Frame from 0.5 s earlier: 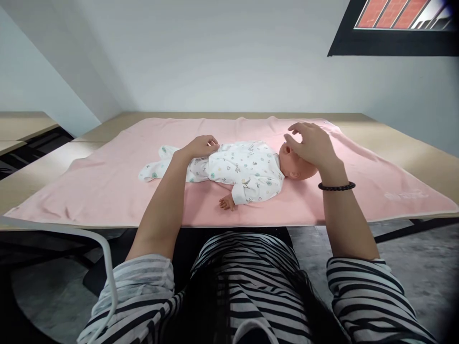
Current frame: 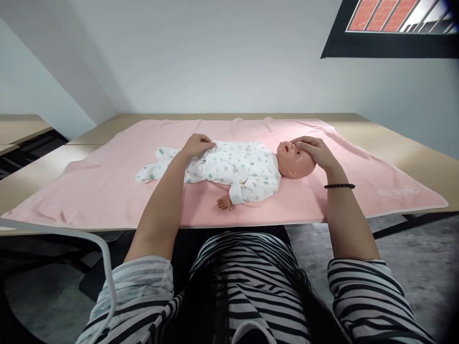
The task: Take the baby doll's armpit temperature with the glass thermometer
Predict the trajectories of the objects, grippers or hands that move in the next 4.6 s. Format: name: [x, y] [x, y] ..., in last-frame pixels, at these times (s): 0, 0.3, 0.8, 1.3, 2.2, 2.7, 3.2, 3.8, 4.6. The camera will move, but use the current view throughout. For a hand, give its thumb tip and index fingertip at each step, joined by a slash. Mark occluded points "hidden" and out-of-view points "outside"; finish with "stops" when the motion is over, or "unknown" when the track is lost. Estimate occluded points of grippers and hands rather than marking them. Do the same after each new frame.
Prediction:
right hand: [296, 145]/[292, 146] [296, 146]/[291, 146] [300, 153]/[297, 144] [314, 139]/[293, 146] stops

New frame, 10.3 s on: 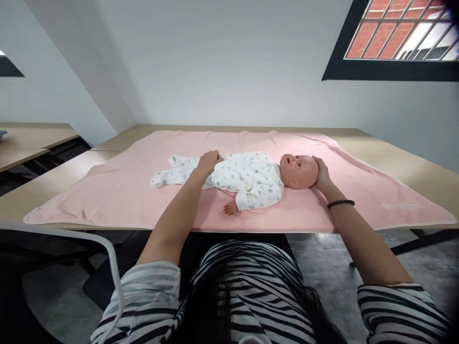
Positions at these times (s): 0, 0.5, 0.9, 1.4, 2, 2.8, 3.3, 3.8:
baby doll in white patterned onesie: [235, 174] [235, 174] [235, 174] [235, 174] [235, 174] [235, 174] [225, 173] [225, 173]
left hand: [217, 158]/[218, 161] [217, 158]/[218, 161] [217, 158]/[217, 161] [217, 158]/[218, 161] [217, 158]/[217, 161] [237, 139]/[235, 140] [263, 161]/[264, 162] [258, 163]/[262, 162]
right hand: [312, 153]/[296, 157] [313, 153]/[297, 156] [313, 153]/[296, 156] [313, 152]/[296, 156] [312, 153]/[296, 156] [308, 154]/[295, 159] [315, 150]/[309, 155] [289, 143]/[288, 138]

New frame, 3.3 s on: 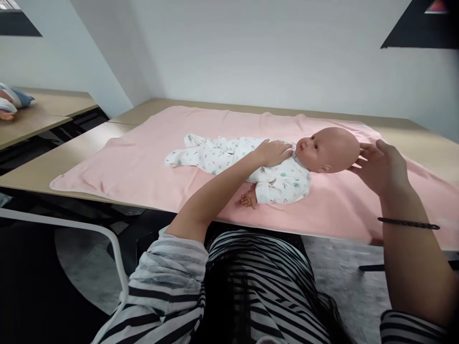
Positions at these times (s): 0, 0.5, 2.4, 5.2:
baby doll in white patterned onesie: [249, 161] [249, 160] [231, 165] [251, 163]
left hand: [292, 151]/[292, 152] [286, 152]/[289, 152] [261, 159]/[266, 143] [280, 150]/[280, 145]
right hand: [367, 143]/[356, 149] [335, 130]/[332, 124] [234, 118]/[240, 108] [334, 127]/[337, 127]

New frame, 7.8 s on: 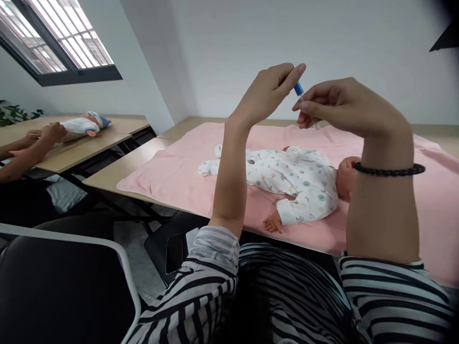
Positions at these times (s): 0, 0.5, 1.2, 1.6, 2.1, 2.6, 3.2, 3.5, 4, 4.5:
glass thermometer: [309, 111] [303, 102] [302, 103] [300, 99] [296, 88] [300, 79] [303, 86] [302, 87] [301, 88] [295, 87]
blue plastic cap: [298, 88] [293, 95] [289, 93] [282, 87] [270, 68] [264, 66] [281, 74] [280, 73] [283, 72] [278, 68]
left hand: [310, 59]/[286, 97] [305, 75]/[285, 105] [302, 72]/[277, 103] [298, 62]/[269, 99] [274, 39]/[262, 88] [265, 36]/[256, 86] [292, 37]/[269, 92] [286, 38]/[274, 93] [288, 42]/[271, 84] [278, 50]/[274, 79]
right hand: [299, 106]/[299, 114] [293, 93]/[293, 109] [285, 107]/[288, 110] [293, 103]/[295, 112] [306, 102]/[304, 109] [312, 94]/[312, 102] [306, 95]/[303, 103] [306, 95]/[302, 105] [306, 97]/[301, 106] [297, 96]/[295, 110]

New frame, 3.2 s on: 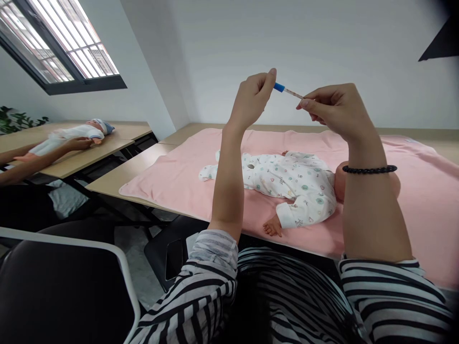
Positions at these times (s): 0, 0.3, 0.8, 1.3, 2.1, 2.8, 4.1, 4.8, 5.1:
glass thermometer: [298, 97] [298, 97] [297, 98] [291, 97] [289, 95] [286, 97] [288, 95] [297, 95] [291, 52]
blue plastic cap: [278, 86] [277, 85] [279, 84] [275, 80] [270, 85] [266, 79] [273, 66] [293, 56] [250, 36]
left hand: [286, 54]/[267, 102] [281, 56]/[271, 102] [283, 58]/[269, 95] [275, 65]/[272, 90] [266, 81]/[277, 80] [265, 82]/[274, 70] [278, 61]/[270, 51] [297, 55]/[295, 50] [225, 56]/[248, 14]
right hand: [302, 105]/[299, 111] [301, 104]/[298, 113] [301, 106]/[298, 114] [293, 105]/[292, 117] [293, 104]/[291, 111] [291, 108]/[288, 115] [287, 101]/[281, 113] [297, 102]/[289, 110] [313, 75]/[302, 84]

